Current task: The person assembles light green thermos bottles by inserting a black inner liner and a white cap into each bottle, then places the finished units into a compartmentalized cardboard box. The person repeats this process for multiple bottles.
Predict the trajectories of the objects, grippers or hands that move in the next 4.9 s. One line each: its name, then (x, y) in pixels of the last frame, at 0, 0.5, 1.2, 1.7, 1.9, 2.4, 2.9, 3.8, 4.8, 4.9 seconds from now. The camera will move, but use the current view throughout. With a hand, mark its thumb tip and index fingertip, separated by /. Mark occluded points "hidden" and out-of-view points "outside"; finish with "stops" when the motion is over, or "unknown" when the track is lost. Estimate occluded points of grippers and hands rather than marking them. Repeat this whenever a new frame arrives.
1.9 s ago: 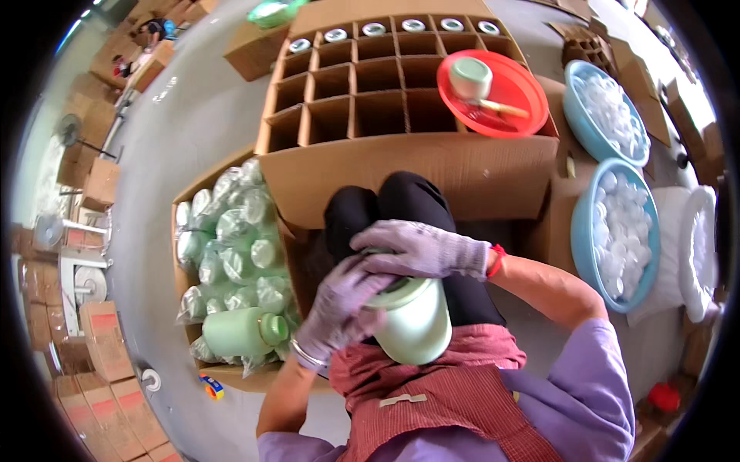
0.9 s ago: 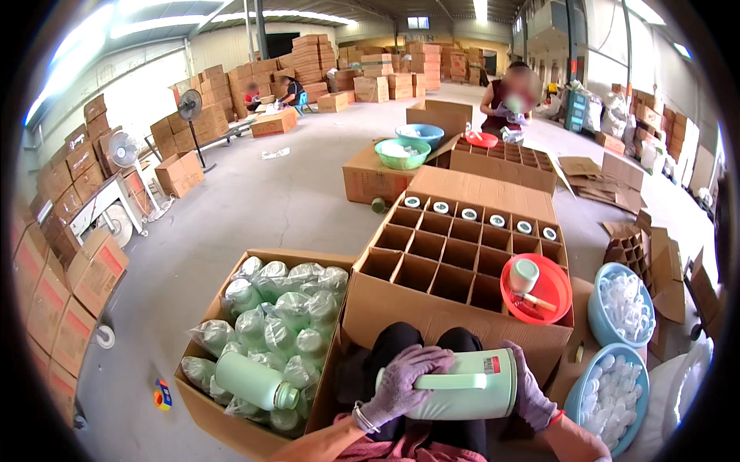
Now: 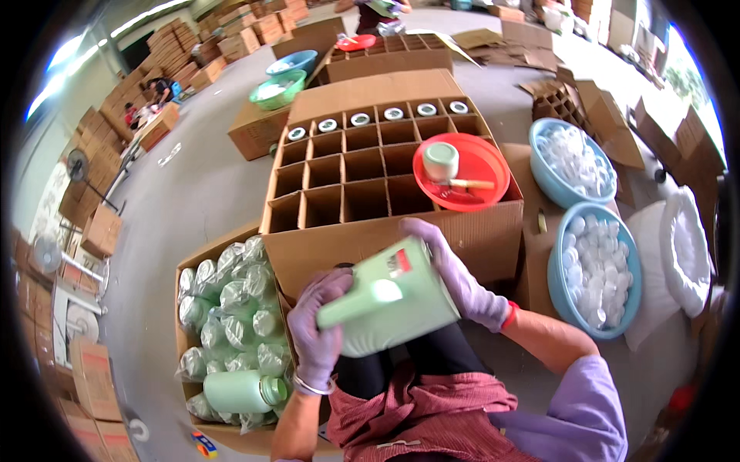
light green thermos bottle with handle: (384, 300) (384, 294) (324, 336) (337, 339) (349, 338) (384, 369) (306, 335) (326, 295) (325, 246) (323, 251)
red-handled pliers: (460, 196) (460, 196) (473, 183) (416, 332) (406, 312) (461, 191) (485, 190) stops
round green thermos base with black plug: (437, 277) (436, 269) (342, 310) (363, 324) (381, 315) (392, 323) (265, 283) hidden hidden hidden
left hand: (345, 291)/(347, 278) (345, 290)/(347, 277) (283, 302)/(300, 308) (323, 307)/(329, 303) (320, 318)/(319, 314) (340, 369)/(342, 327) (307, 364)/(299, 344) (331, 335)/(328, 321) (309, 290)/(319, 274) (308, 291)/(316, 275)
right hand: (423, 261)/(406, 228) (431, 258)/(410, 220) (474, 167)/(472, 175) (405, 319)/(386, 312) (403, 317)/(398, 296) (467, 195)/(464, 187) (581, 227)/(585, 227) (401, 279)/(409, 232) (436, 163)/(437, 131) (430, 161)/(427, 125)

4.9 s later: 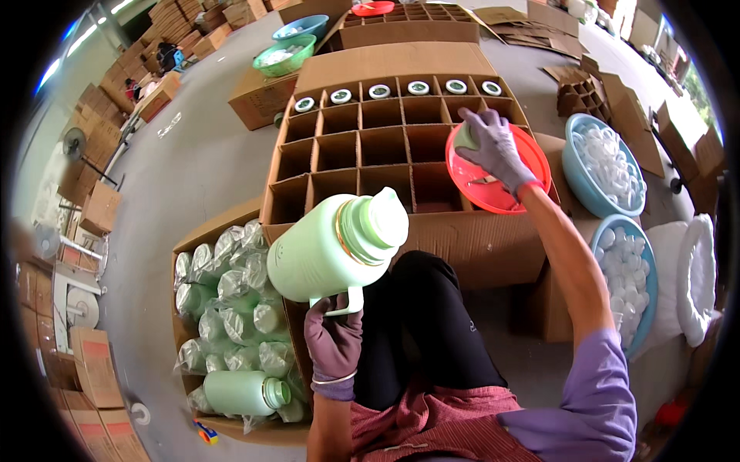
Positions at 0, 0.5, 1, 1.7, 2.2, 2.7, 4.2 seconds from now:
light green thermos bottle with handle: (332, 248) (330, 312) (422, 386) (420, 368) (420, 368) (420, 368) (283, 378)
light green cup lid: (466, 139) (443, 226) (399, 349) (395, 322) (395, 322) (395, 322) (200, 398)
clear plastic bag: hidden hidden hidden (195, 299) (162, 264) (272, 241) (285, 385)
left hand: (316, 303)/(325, 283) (307, 345)/(295, 319) (367, 421)/(376, 404) (205, 306)/(203, 304) (139, 276)/(136, 264) (227, 260)/(198, 248) (284, 412)/(287, 398)
right hand: (461, 152)/(461, 110) (411, 231)/(374, 239) (392, 360)/(368, 342) (409, 254)/(399, 249) (369, 254)/(355, 237) (299, 197)/(307, 186) (340, 365)/(331, 358)

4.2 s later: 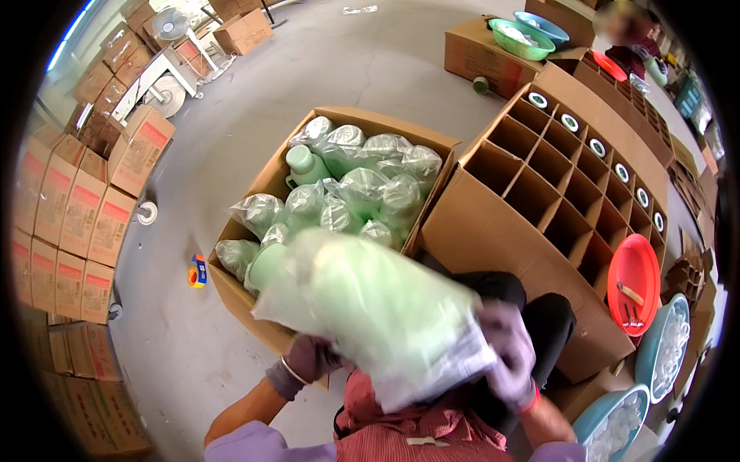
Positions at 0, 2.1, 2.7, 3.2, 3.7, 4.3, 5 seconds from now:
light green thermos bottle with handle: (309, 171) (321, 136) (503, 394) (495, 397) (595, 347) (561, 268) (570, 276)
light green cup lid: (299, 157) (281, 99) (566, 320) (636, 264) (647, 272) stops
small knife with pale wooden handle: (629, 292) (629, 292) (629, 292) (629, 292) (640, 323) (539, 414) (538, 424)
left hand: (332, 336)/(344, 324) (269, 124)/(273, 106) (509, 287)/(525, 290) (511, 370)/(510, 333) (540, 399)/(592, 279) (540, 343)/(572, 333) (553, 338)/(559, 312)
right hand: (474, 351)/(473, 339) (449, 210)/(464, 151) (560, 343)/(584, 305) (622, 281)/(630, 270) (647, 315)/(656, 297) (541, 377)/(543, 377) (547, 379)/(541, 393)

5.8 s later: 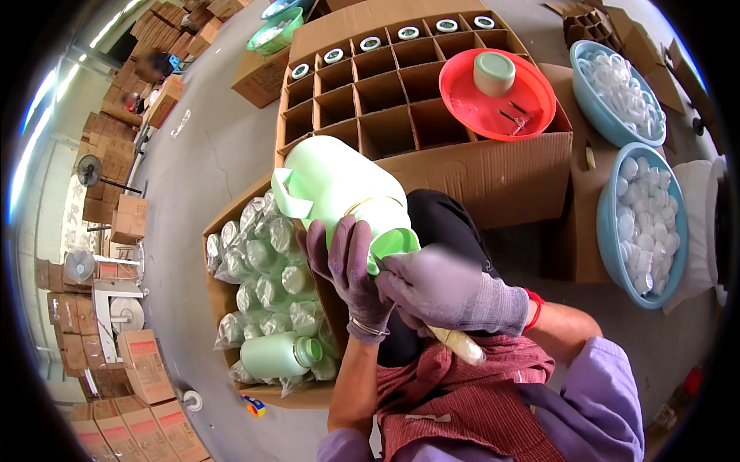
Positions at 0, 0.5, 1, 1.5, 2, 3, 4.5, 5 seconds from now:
light green thermos bottle with handle: (345, 199) (344, 194) (414, 283) (425, 321) (382, 262) stops
small knife with pale wooden handle: (449, 337) (493, 188) (505, 98) stops
round green thermos base with black plug: hidden hidden (402, 240) (403, 288) (376, 268) (358, 212) (459, 91) (459, 91)
left hand: (400, 252)/(356, 225) (360, 235)/(288, 207) (325, 296)/(351, 265) (353, 284)/(365, 260) (382, 313)/(376, 247) (382, 268)/(343, 212) (138, 262)/(119, 263) (142, 270)/(124, 273)
right hand: (384, 291)/(396, 297) (470, 107)/(482, 106) (398, 287)/(387, 261) (438, 309)/(423, 279) (389, 304)/(363, 212) (371, 213)/(351, 175) unknown

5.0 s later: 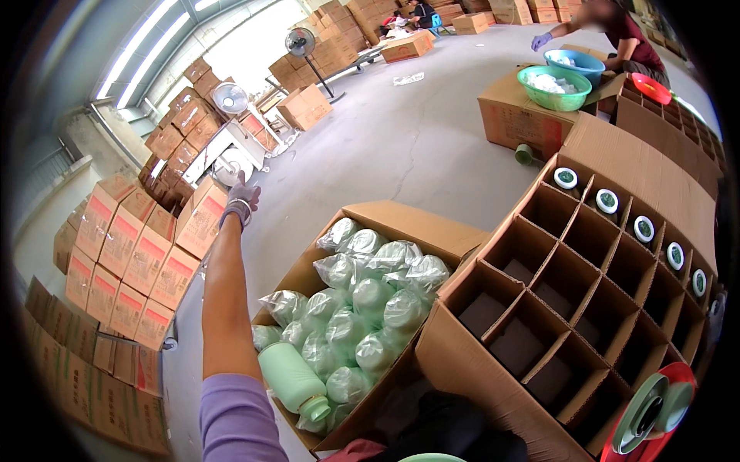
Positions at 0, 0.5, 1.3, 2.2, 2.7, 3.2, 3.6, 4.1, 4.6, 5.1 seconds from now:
light green thermos bottle with handle: (432, 457) (432, 457) (432, 457) outside outside outside outside outside outside outside
round green thermos base with black plug: (641, 413) (641, 413) (641, 413) (641, 413) (641, 413) (641, 413) (641, 413) (557, 418) outside outside
left hand: (258, 190)/(241, 171) (273, 205)/(281, 202) (450, 411)/(505, 415) outside/(348, 461) outside/(408, 458) (370, 443)/(396, 424) outside outside/(533, 453) outside outside

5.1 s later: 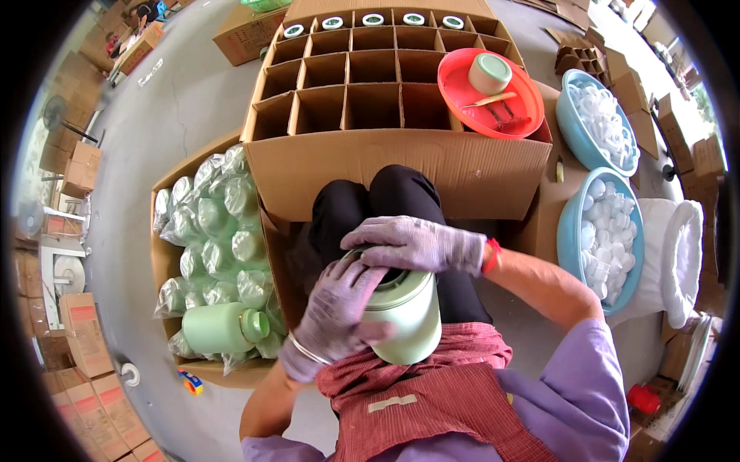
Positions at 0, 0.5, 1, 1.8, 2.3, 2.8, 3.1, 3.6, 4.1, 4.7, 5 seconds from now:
red-handled pliers: (505, 117) (505, 117) (505, 117) (505, 117) (505, 117) (504, 124) (490, 131) (414, 296) (448, 131) (499, 115) (499, 115)
light green thermos bottle with handle: (400, 315) (448, 313) (435, 261) (436, 263) (426, 239) (330, 259) (333, 262) (336, 275) (386, 282) (344, 263) (345, 210)
round green thermos base with black plug: (391, 281) (488, 285) (479, 238) (483, 244) (469, 216) (357, 231) (359, 242) (375, 261) (409, 225) (289, 201) (267, 183)
left hand: (402, 323)/(383, 270) (394, 291)/(402, 287) (390, 253)/(374, 223) (369, 226)/(382, 212) (349, 226)/(349, 205) (274, 240)/(281, 231) (303, 246)/(307, 231) (319, 227)/(330, 233) (316, 284)/(306, 250) (300, 289)/(311, 268) (316, 258)/(328, 244)
right hand: (367, 258)/(350, 244) (493, 285)/(506, 254) (471, 197)/(453, 190) (509, 212)/(470, 161) (468, 226)/(453, 156) (509, 125)/(503, 118) (483, 140)/(477, 139) (407, 271)/(403, 261) (447, 163)/(453, 164) (596, 204)/(600, 205) (560, 216)/(577, 189)

